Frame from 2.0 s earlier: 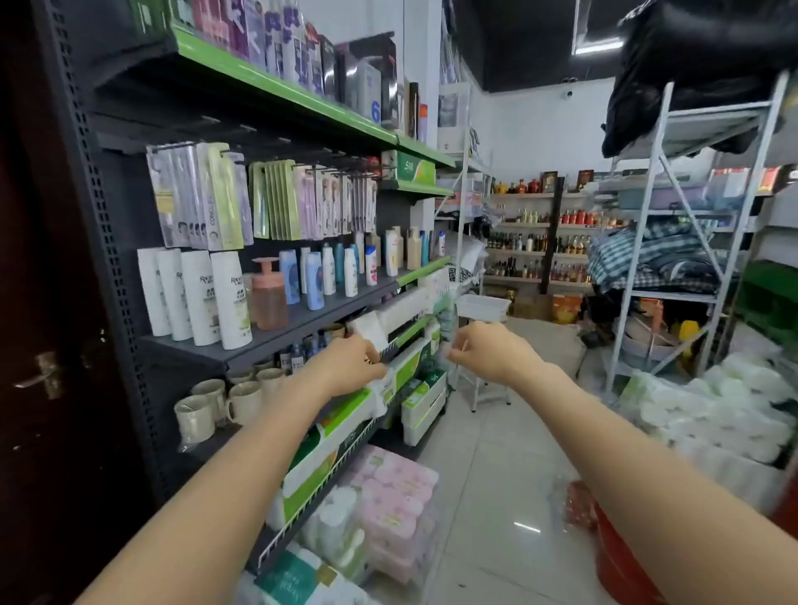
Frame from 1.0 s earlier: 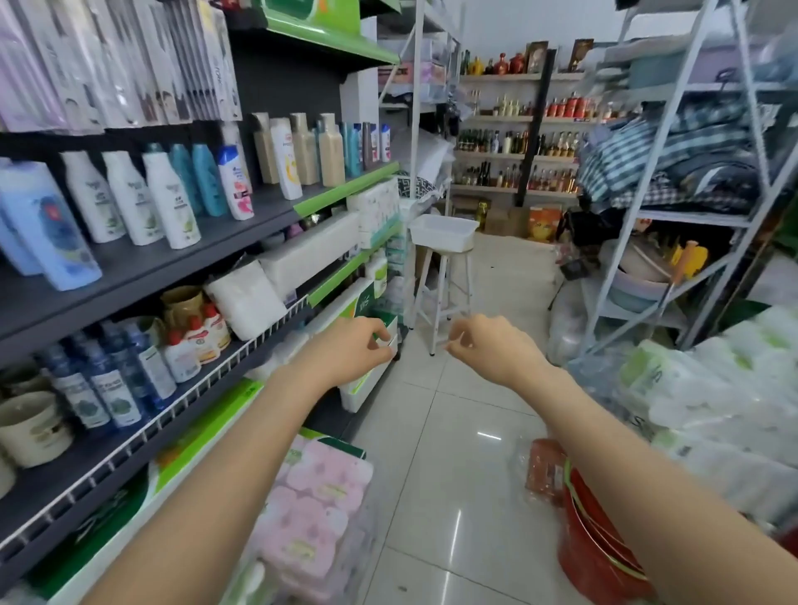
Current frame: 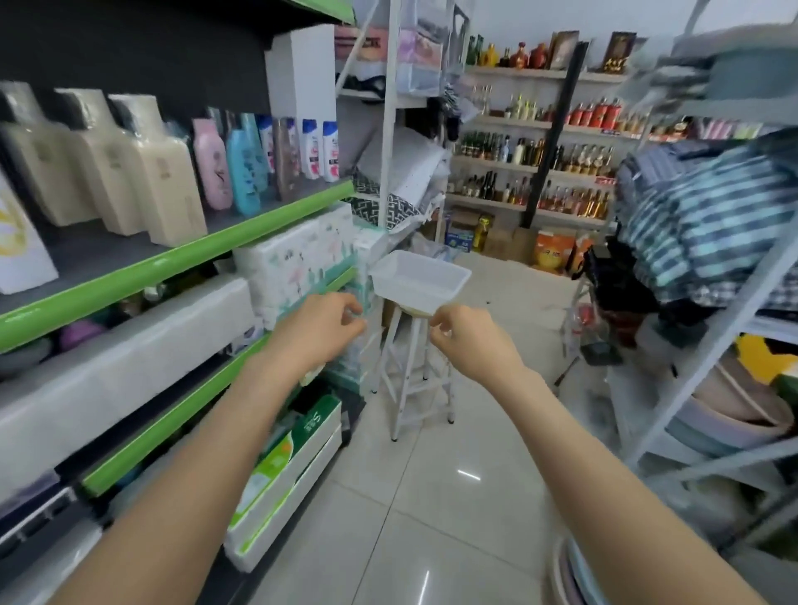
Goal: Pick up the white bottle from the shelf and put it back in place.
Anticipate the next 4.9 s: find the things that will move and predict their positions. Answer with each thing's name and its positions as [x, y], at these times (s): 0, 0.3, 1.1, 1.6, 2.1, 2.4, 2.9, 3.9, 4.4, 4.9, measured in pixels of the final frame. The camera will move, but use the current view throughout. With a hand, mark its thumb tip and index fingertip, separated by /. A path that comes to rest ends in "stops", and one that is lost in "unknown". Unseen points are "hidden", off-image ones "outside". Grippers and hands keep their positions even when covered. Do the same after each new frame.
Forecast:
white shampoo bottle with blue cap: [330, 151] [330, 151] [330, 151] [330, 151] [333, 150] [327, 134] [332, 137] [338, 139] [332, 140] [337, 147]
left hand: [363, 318]/[363, 308] [382, 252]/[378, 251] [352, 151]/[348, 150] [335, 134]/[326, 117] [338, 136]/[333, 117] [327, 122]/[319, 106] [321, 129]/[317, 125] [335, 145]/[322, 121] [321, 121]/[317, 119] [341, 125]/[328, 118]
right hand: [438, 326]/[436, 329] [435, 261]/[432, 262] [381, 156]/[377, 155] [348, 129]/[341, 116] [339, 140]/[336, 126] [341, 151]/[337, 141] [350, 141]/[347, 123] [356, 142]/[353, 129] [350, 150]/[345, 148] [338, 142]/[334, 115]

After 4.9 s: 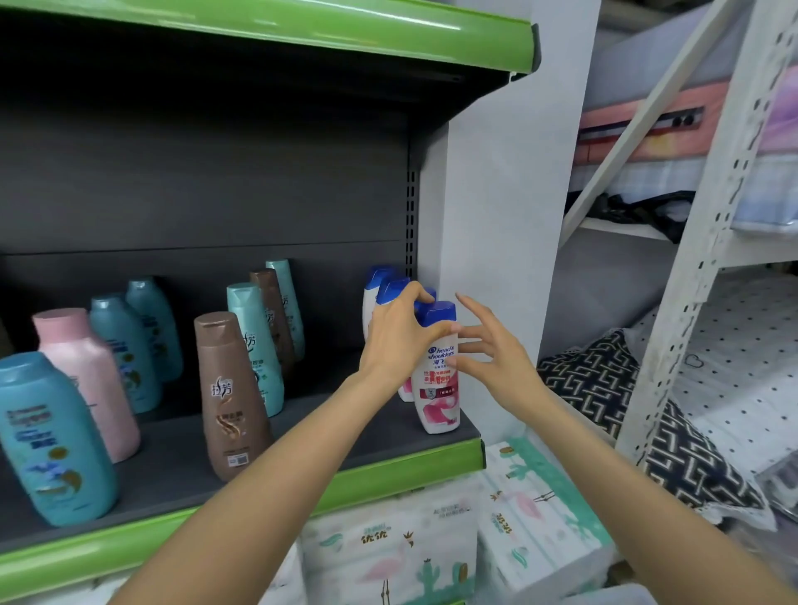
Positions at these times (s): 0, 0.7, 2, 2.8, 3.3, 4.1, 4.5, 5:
white shampoo bottle with blue cap: [408, 380] [408, 380] [320, 360] outside outside outside outside [368, 363]
left hand: [461, 319]/[434, 298] [389, 297]/[402, 276] [278, 311]/[254, 265] [11, 523]/[63, 465] outside/[14, 595] outside/[32, 517] [221, 418]/[212, 360] [389, 320]/[394, 286]
right hand: [442, 356]/[453, 293] [436, 316]/[436, 286] [366, 411]/[362, 324] outside/[258, 522] outside outside [358, 544]/[357, 471] [446, 332]/[444, 295]

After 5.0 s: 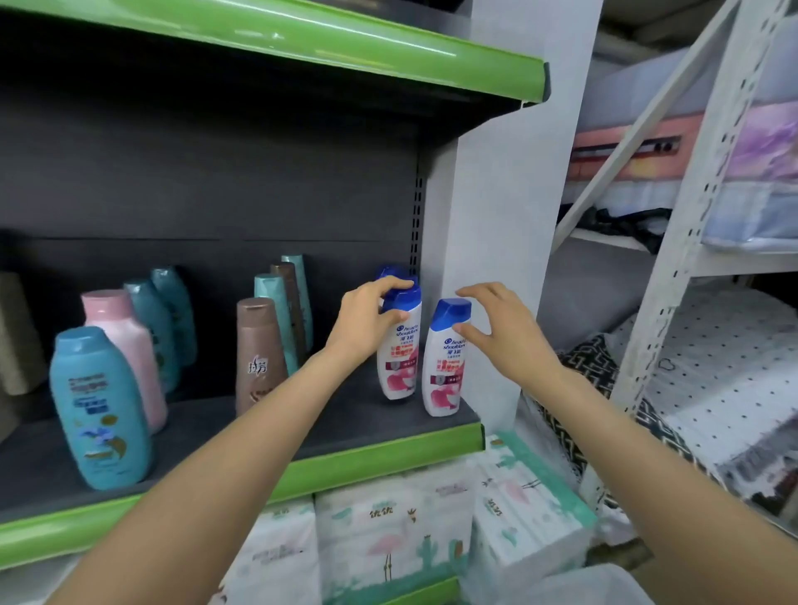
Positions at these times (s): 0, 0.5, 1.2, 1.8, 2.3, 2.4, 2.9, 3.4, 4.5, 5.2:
white shampoo bottle with blue cap: [399, 343] [418, 338] stops
white shampoo bottle with blue cap: [391, 319] [391, 319] [398, 322] [389, 315] [373, 303] [376, 305] [399, 323] [412, 344] [402, 316] [386, 330]
left hand: [405, 312]/[410, 282] [426, 308]/[432, 284] [401, 280]/[407, 263] [385, 308]/[393, 271] [366, 282]/[359, 231] [357, 279]/[341, 231] [341, 306]/[329, 278] [365, 321]/[344, 311] [380, 292]/[367, 249] [382, 303]/[392, 271]
right hand: [456, 323]/[455, 290] [454, 321]/[447, 298] [442, 285]/[437, 271] [444, 290]/[429, 286] [388, 322]/[382, 267] [372, 358]/[382, 278] [407, 368]/[408, 315] [446, 347]/[438, 316] [423, 353]/[429, 307] [437, 292]/[427, 281]

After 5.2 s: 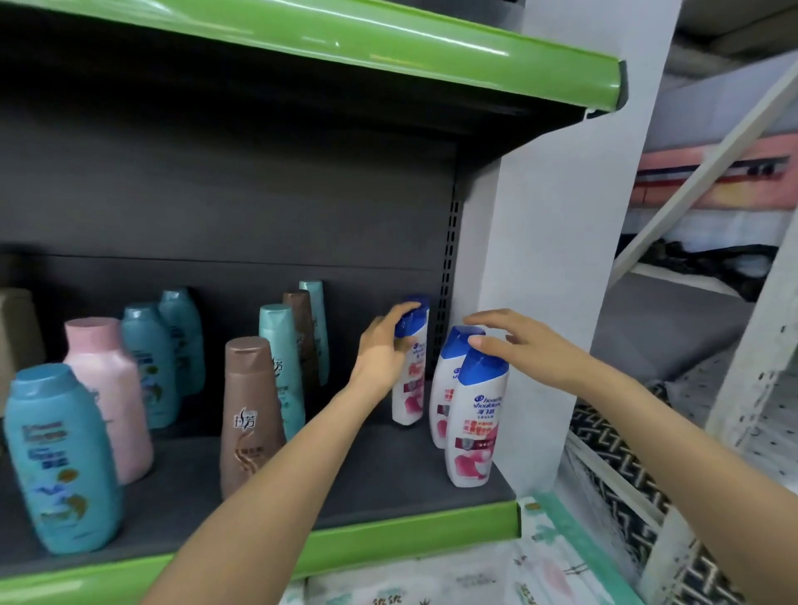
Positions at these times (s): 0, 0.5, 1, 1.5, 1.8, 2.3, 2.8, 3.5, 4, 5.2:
white shampoo bottle with blue cap: [409, 368] [435, 361] [427, 363] stops
white shampoo bottle with blue cap: [420, 312] [420, 312] [420, 312] [421, 326] [407, 307] [373, 294] [349, 318] [414, 341] [402, 326] [403, 343]
left hand: [404, 342]/[418, 305] [438, 338]/[451, 310] [400, 307]/[409, 288] [411, 325]/[412, 296] [392, 307]/[391, 274] [391, 273]/[373, 234] [353, 274]/[323, 255] [391, 306]/[371, 284] [395, 289]/[373, 249] [400, 333]/[405, 296]
right hand: [469, 337]/[457, 321] [475, 331]/[461, 321] [457, 311]/[448, 306] [460, 313]/[448, 309] [461, 308]/[450, 308] [425, 316]/[413, 269] [421, 367]/[422, 288] [506, 329]/[474, 335] [443, 385]/[448, 322] [452, 320]/[439, 308]

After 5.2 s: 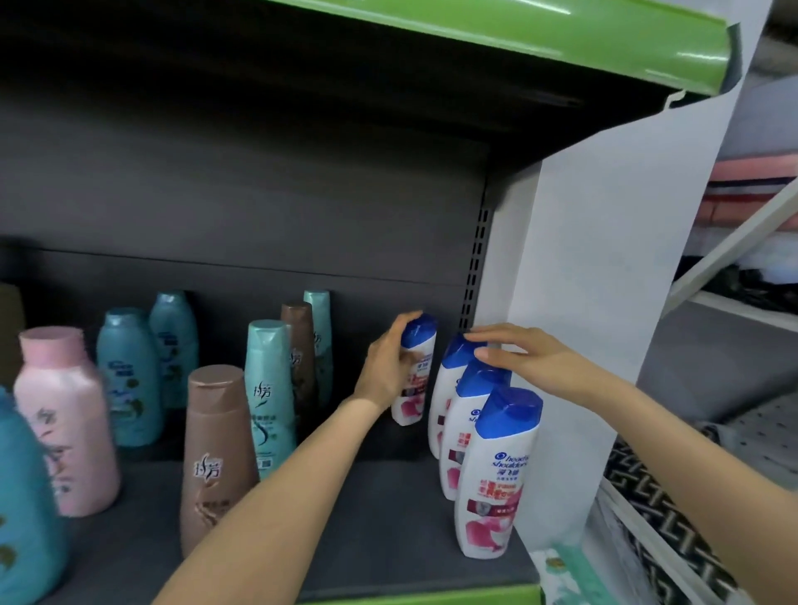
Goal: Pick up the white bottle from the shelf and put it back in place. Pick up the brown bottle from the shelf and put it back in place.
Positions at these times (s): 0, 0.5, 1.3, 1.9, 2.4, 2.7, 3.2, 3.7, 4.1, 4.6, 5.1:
white shampoo bottle with blue cap: [414, 371] [432, 368] [411, 360] stops
brown shampoo bottle: [217, 462] [217, 462] [217, 462] [217, 462] [203, 482] [171, 481] [260, 483] [264, 483] [265, 475] [233, 458] [232, 477]
left hand: [411, 356]/[420, 315] [433, 347]/[442, 315] [408, 346]/[405, 344] [196, 450]/[201, 421] [197, 454]/[204, 354] [141, 449]/[128, 361] [141, 464]/[164, 436] [128, 487]/[143, 417] [117, 500]/[128, 436] [149, 489]/[137, 425] [196, 460]/[207, 389]
right hand: [472, 349]/[458, 334] [474, 344]/[459, 334] [455, 337]/[436, 327] [250, 435]/[267, 367] [218, 463]/[212, 388] [195, 513]/[211, 434] [270, 558]/[289, 476] [302, 576]/[292, 477] [316, 563]/[303, 468] [215, 524]/[248, 432] [207, 501]/[227, 426]

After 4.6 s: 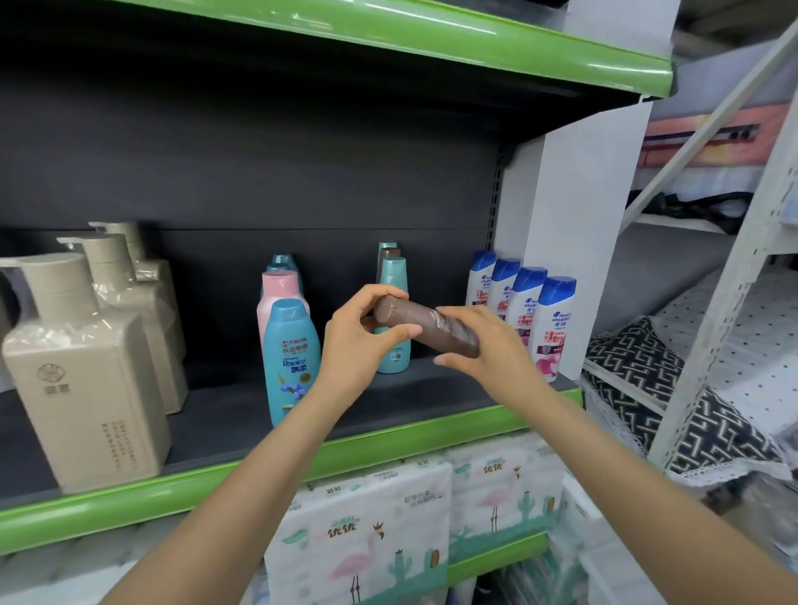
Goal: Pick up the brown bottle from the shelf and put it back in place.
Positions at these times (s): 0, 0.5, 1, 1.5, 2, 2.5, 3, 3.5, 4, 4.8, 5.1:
brown shampoo bottle: [426, 327] [417, 344] [418, 337] [415, 340] [419, 339] [416, 340] [417, 340] [421, 352] stops
teal shampoo bottle: [394, 312] [394, 312] [394, 312] [394, 312] [394, 311] [379, 296] [354, 302] [395, 320] [466, 326] [463, 312] [485, 325]
left hand: [419, 330]/[406, 298] [425, 320]/[420, 283] [432, 320]/[416, 267] [390, 291]/[390, 267] [399, 285]/[393, 260] [384, 262]/[377, 228] [356, 260]/[344, 221] [356, 271]/[339, 238] [417, 338]/[413, 315] [408, 318]/[381, 253] [462, 296]/[439, 245]
right hand: [436, 356]/[436, 308] [419, 351]/[411, 313] [429, 281]/[420, 264] [422, 283]/[415, 272] [432, 281]/[426, 273] [422, 282]/[416, 273] [417, 298]/[414, 270] [412, 355]/[408, 305] [500, 340]/[498, 302] [487, 346]/[475, 301] [495, 369]/[492, 326]

